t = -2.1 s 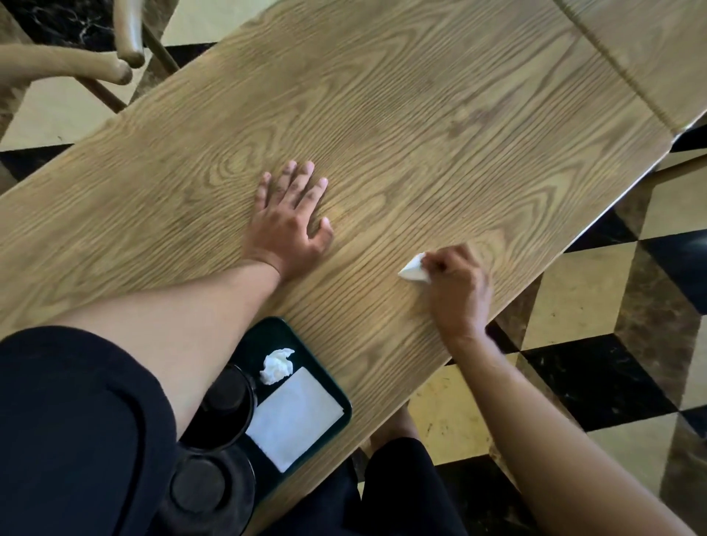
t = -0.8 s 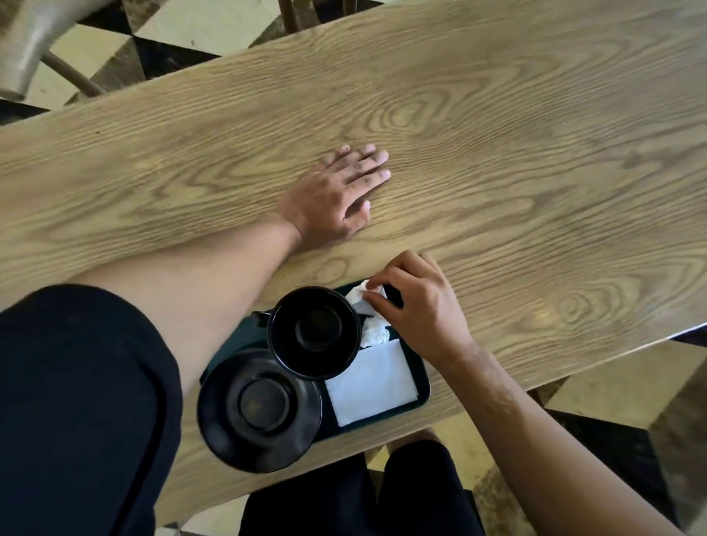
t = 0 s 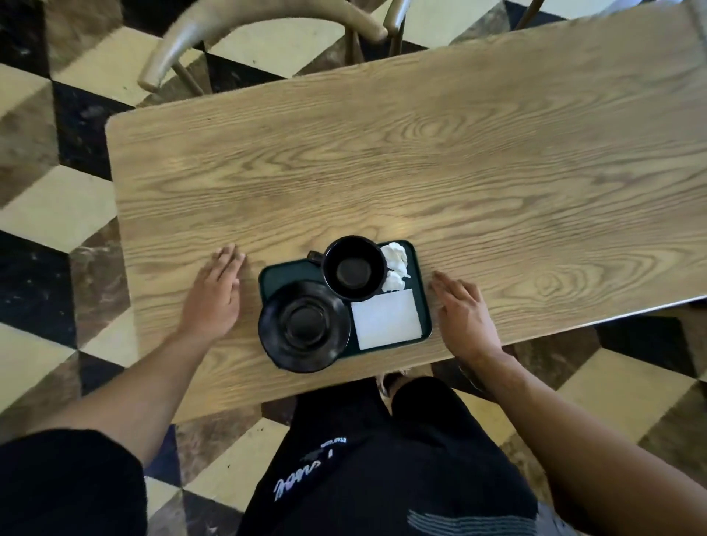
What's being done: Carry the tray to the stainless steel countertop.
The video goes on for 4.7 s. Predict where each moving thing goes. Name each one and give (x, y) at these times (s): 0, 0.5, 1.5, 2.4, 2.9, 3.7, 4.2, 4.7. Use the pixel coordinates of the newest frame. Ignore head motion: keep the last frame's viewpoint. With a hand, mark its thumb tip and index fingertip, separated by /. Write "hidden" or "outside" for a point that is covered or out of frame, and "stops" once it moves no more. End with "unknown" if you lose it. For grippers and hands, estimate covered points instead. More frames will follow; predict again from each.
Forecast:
white wiping napkin: (394, 257) (394, 257) (394, 257) (395, 258) (377, 259) (220, 384) (55, 503) outside
dark green tray with dishes: (345, 302) (345, 302) (345, 302) (348, 305) (336, 316) (217, 459) outside outside
left hand: (232, 285)/(236, 256) (280, 383)/(263, 364) (261, 344)/(267, 357) (263, 309)/(273, 309) (249, 340)/(265, 339) outside/(140, 530) outside outside
right hand: (446, 306)/(435, 287) (436, 344)/(433, 342) (447, 317)/(438, 328) (424, 269)/(410, 286) (405, 266)/(393, 282) (252, 373)/(248, 387) (104, 475)/(103, 492) outside

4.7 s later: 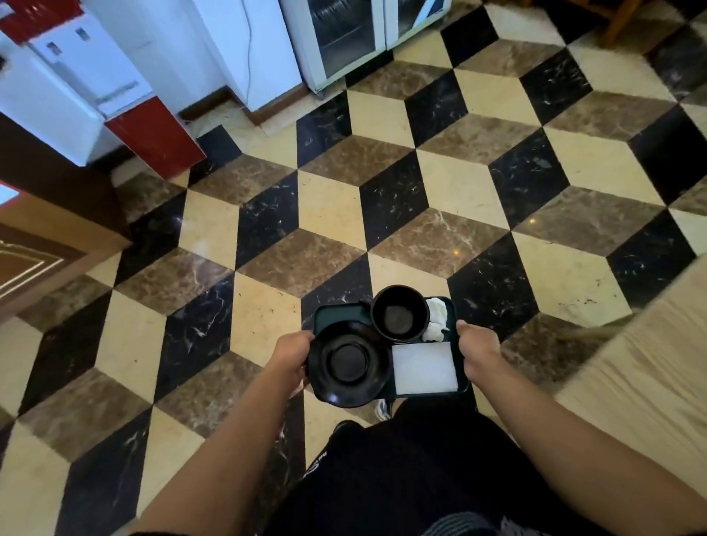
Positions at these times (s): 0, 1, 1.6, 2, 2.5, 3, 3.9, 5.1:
white wiping napkin: (436, 311) (550, 173) (647, 129) outside outside outside outside outside
dark green tray with dishes: (388, 348) (492, 175) (588, 119) (688, 84) outside outside outside outside
left hand: (314, 339)/(324, 338) (448, 138)/(449, 139) (551, 83)/(552, 85) (644, 48)/(648, 48) outside outside outside outside
right hand: (454, 321)/(449, 328) (556, 191)/(547, 195) (652, 146)/(643, 141) outside outside outside outside outside

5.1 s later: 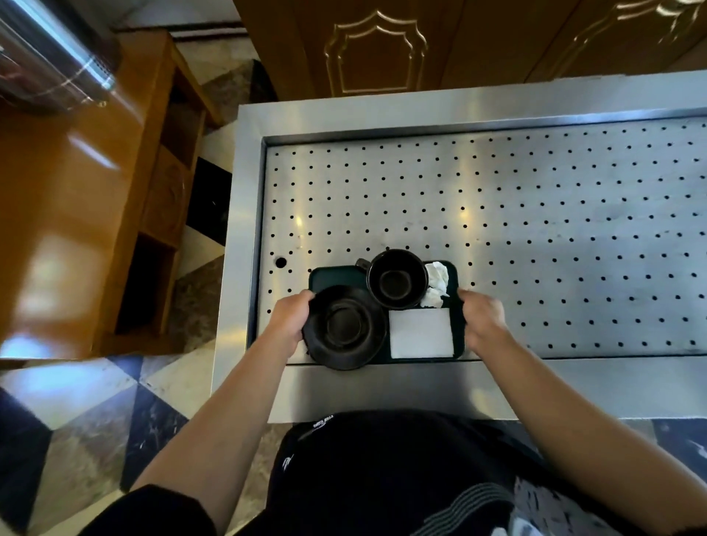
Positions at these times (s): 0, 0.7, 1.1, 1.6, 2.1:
left hand: (313, 295)/(320, 299) (314, 299)/(320, 310) (311, 318)/(316, 328) (290, 344)/(295, 342) (342, 432)/(344, 432)
right hand: (454, 290)/(450, 300) (456, 295)/(456, 310) (463, 312)/(458, 324) (475, 342)/(466, 345) (448, 416)/(442, 428)

